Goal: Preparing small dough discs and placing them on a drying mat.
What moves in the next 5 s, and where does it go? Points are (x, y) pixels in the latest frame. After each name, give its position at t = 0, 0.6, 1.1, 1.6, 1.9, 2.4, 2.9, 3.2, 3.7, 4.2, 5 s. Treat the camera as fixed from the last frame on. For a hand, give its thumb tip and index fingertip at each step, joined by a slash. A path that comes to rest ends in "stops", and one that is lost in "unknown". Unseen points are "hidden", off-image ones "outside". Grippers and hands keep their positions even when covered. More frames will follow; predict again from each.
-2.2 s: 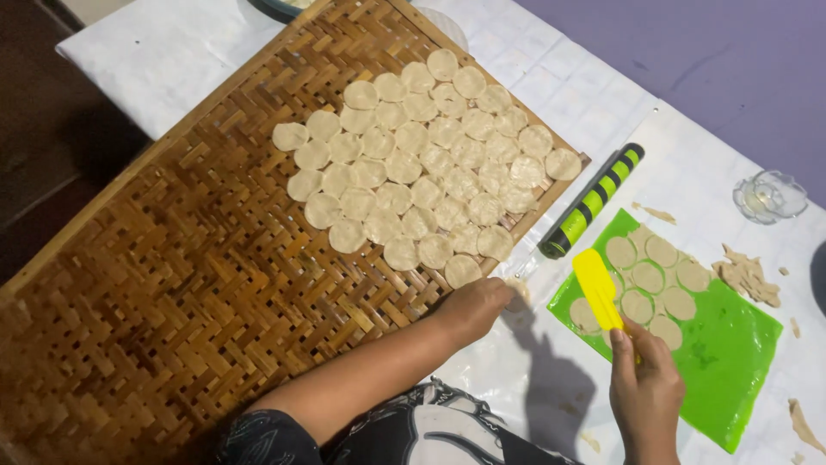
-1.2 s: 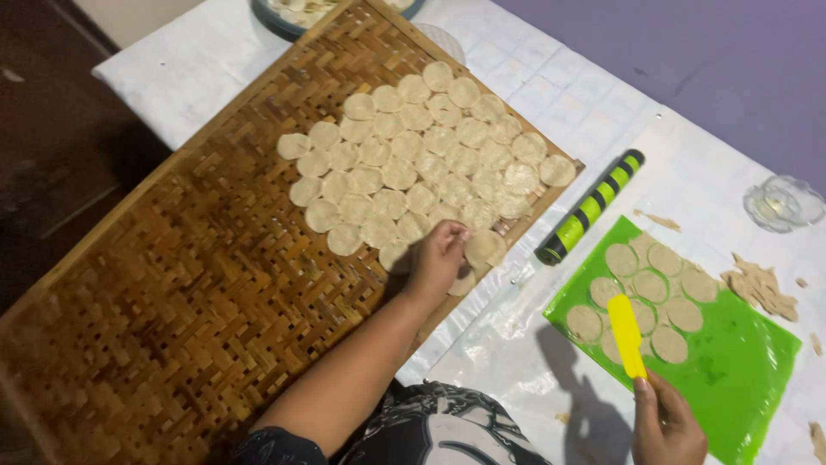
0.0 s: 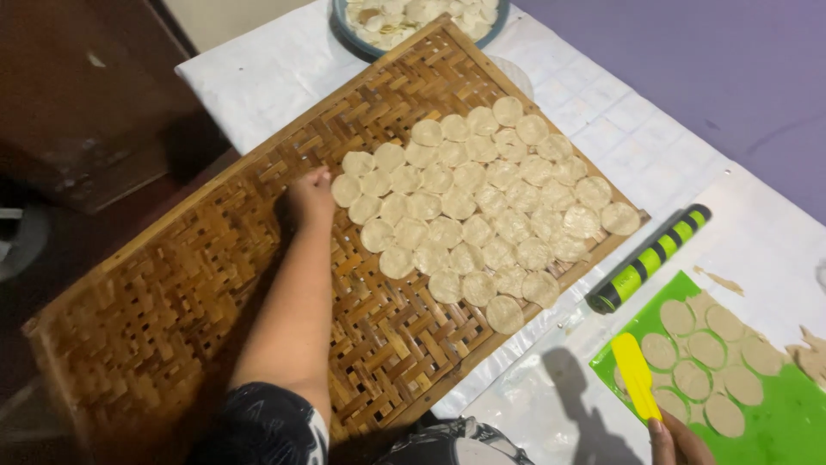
yellow spatula: (634, 373) outside (725, 451) (673, 415) (606, 380) (594, 356) (605, 371) (613, 375) (757, 443) (733, 422) (640, 368)
round dough disc: (724, 415) (724, 415) (730, 413) (659, 383) (579, 354) (423, 173) (410, 125) stops
round dough disc: (742, 385) (742, 385) (742, 385) (742, 385) (742, 385) (742, 385) (742, 385) (742, 385) (742, 385) (738, 380) (610, 338)
left hand: (323, 175)/(324, 172) (513, 274)/(525, 254) (570, 347)/(585, 330) (594, 342)/(605, 374) (565, 340)/(565, 339) (432, 179)/(432, 172) (402, 124)/(409, 122) (392, 126)/(394, 111) (487, 209)/(489, 178) (557, 312)/(573, 284) (588, 307)/(602, 331)
right hand: (658, 431)/(658, 418) outside outside outside/(703, 444) (638, 429)/(638, 401) (628, 399)/(628, 379) (633, 414)/(637, 396) (642, 422)/(646, 404) outside outside/(744, 448) (675, 417)/(672, 388)

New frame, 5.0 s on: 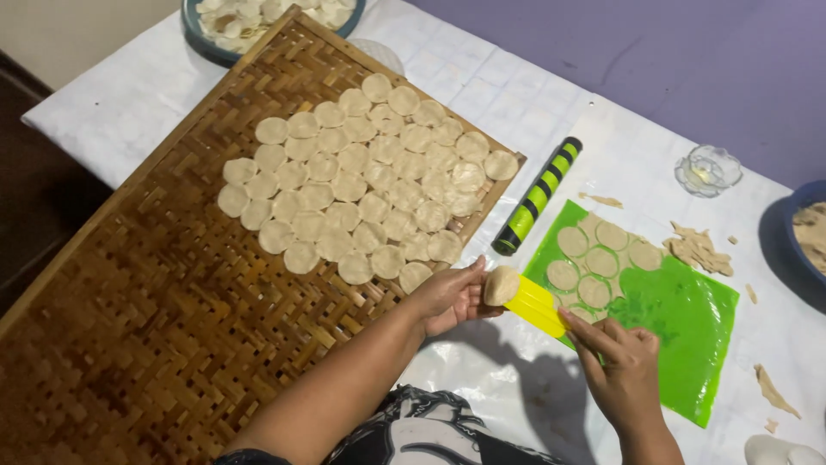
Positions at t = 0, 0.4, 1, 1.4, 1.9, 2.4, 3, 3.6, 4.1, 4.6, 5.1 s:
yellow spatula: (534, 305) (483, 301) (515, 307) (523, 316) (604, 314) (655, 306) (654, 273) (517, 295) (525, 299) (533, 306) (535, 305)
round dough disc: (501, 285) (442, 258) (266, 167) (259, 159) (252, 144) stops
round dough disc: (644, 254) (644, 254) (644, 254) (644, 254) (644, 254) (644, 254) (647, 243) (485, 270) (249, 178) (225, 167) (225, 154)
left hand: (481, 263)/(501, 282) (435, 259)/(439, 255) (257, 161)/(258, 158) (249, 154)/(252, 147) (339, 187)/(324, 156) (460, 280)/(464, 250) (478, 280)/(483, 255) (479, 270)/(478, 264) (262, 197)/(254, 181) (219, 169)/(215, 167) (220, 164)/(191, 148)
right hand: (569, 339)/(562, 315) (524, 333)/(518, 312) (549, 333)/(544, 319) (556, 345)/(554, 329) (626, 353)/(632, 341) (671, 327)/(669, 326) (668, 308)/(672, 295) (553, 327)/(548, 306) (559, 325)/(555, 310) (568, 334)/(564, 318) (568, 335)/(563, 320)

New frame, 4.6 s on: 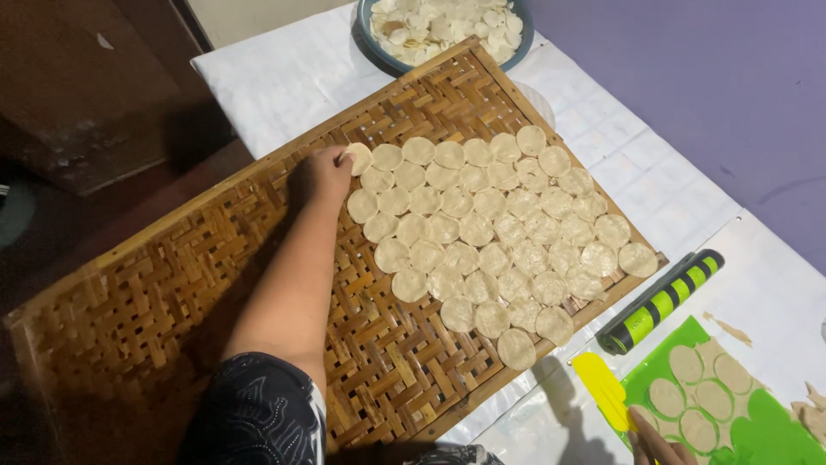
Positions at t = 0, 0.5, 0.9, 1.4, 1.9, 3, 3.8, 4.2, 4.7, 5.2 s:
yellow spatula: (601, 389) (611, 392) (676, 417) (716, 464) (740, 440) outside (810, 425) (772, 464) outside (782, 416)
small dough scrap: hidden hidden hidden (731, 395) (730, 412) hidden hidden hidden hidden hidden
small dough scrap: hidden hidden hidden (691, 449) (691, 449) (691, 449) (823, 391) hidden hidden hidden
left hand: (348, 158)/(344, 154) (346, 152)/(326, 128) (446, 219)/(441, 188) (561, 384)/(588, 369) (563, 412)/(584, 396) stops
right hand: (634, 435)/(634, 416) (641, 440)/(640, 421) outside/(702, 456) outside outside outside outside/(798, 461) outside outside (769, 464)/(770, 445)

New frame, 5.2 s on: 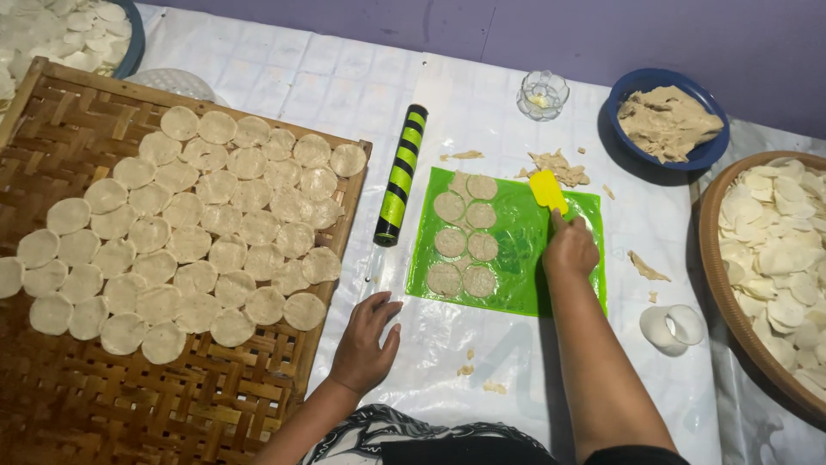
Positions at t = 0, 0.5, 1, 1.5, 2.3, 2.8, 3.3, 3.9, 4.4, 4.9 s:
yellow spatula: (549, 191) (534, 273) (509, 265) (444, 273) (401, 282) (417, 278) (458, 259) (518, 246) (506, 220) (409, 305)
round dough disc: (483, 245) (483, 245) (482, 246) (403, 267) (94, 330) (29, 322) (10, 324) stops
round dough disc: (480, 216) (480, 216) (480, 216) (480, 216) (480, 216) (480, 216) (480, 216) (480, 216) (481, 208) (367, 313)
left hand: (397, 329)/(401, 304) (398, 330)/(401, 306) (395, 326)/(398, 305) (368, 273)/(409, 286) (111, 322)/(101, 312) (25, 320)/(33, 313) outside (236, 299)/(221, 278) (335, 319)/(324, 294) (351, 305)/(370, 300)
right hand: (562, 230)/(557, 216) (559, 311)/(554, 289) (538, 298)/(526, 283) (486, 308)/(473, 287) (447, 304)/(430, 288) (463, 301)/(448, 288) (499, 294)/(489, 273) (544, 267)/(534, 260) (530, 250)/(526, 235) (455, 322)/(435, 308)

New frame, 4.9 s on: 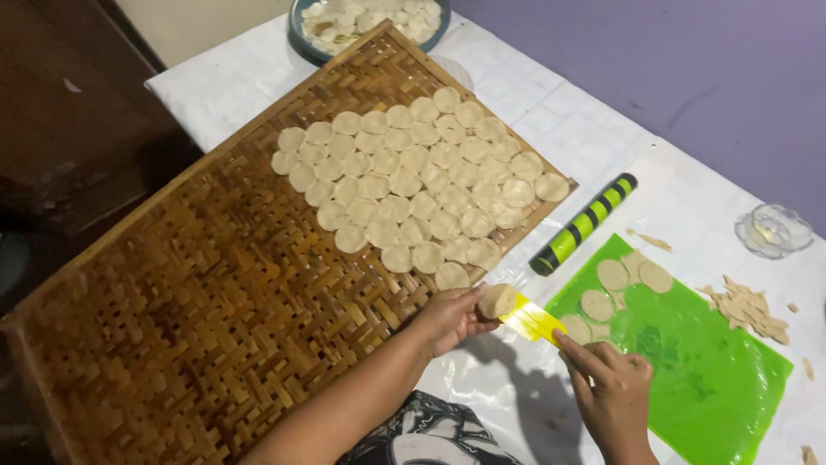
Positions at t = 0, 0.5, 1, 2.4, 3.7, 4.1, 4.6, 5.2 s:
yellow spatula: (533, 319) (483, 291) (499, 301) (658, 313) (494, 266) (484, 266) (515, 280) (530, 282)
round dough disc: (497, 301) (381, 238) (283, 160) (270, 145) stops
round dough disc: (656, 276) (656, 276) (656, 276) (656, 276) (473, 247) (343, 183) (273, 132) (277, 126)
left hand: (482, 288)/(495, 296) (377, 242)/(377, 233) (275, 159)/(272, 152) (456, 256)/(463, 230) (457, 250)/(458, 245) (346, 185)/(345, 175) (265, 131)/(267, 123) (246, 121)/(242, 124)
right hand: (566, 360)/(556, 336) (512, 330)/(509, 310) (532, 334)/(524, 316) (674, 352)/(667, 336) (520, 300)/(514, 284) (513, 304)/(507, 286) (541, 323)/(537, 300) (552, 319)/(551, 304)

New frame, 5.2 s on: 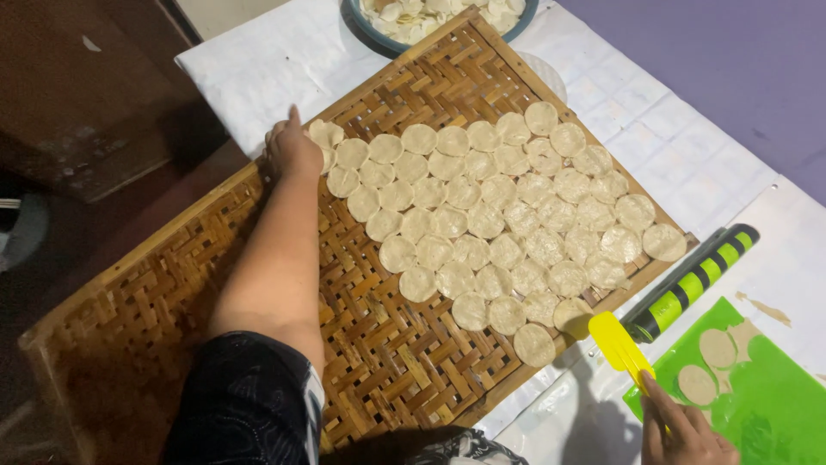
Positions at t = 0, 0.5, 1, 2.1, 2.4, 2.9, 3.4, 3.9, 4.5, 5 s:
yellow spatula: (619, 347) outside outside (636, 439) (641, 438) (647, 433) (768, 463) (745, 445) (670, 414) (607, 364)
round dough disc: (719, 455) (719, 455) (720, 460) (600, 406) (523, 385) (508, 345) (502, 348) (502, 348) (502, 348) hidden
round dough disc: (697, 384) (697, 384) (697, 384) (697, 384) (697, 384) (697, 384) (697, 384) (697, 384) (619, 366) (562, 327)
left hand: (300, 122)/(294, 124) (531, 248)/(536, 212) (636, 439)/(665, 423) (593, 405)/(595, 394) (536, 396)/(539, 384) (496, 345)/(497, 334) (484, 337)/(487, 335) (519, 357)/(525, 342) (588, 350)/(598, 373) (549, 327)/(549, 317)
right hand: (647, 399)/(646, 380) outside outside outside outside outside outside outside outside/(696, 447) (650, 425)/(642, 402)

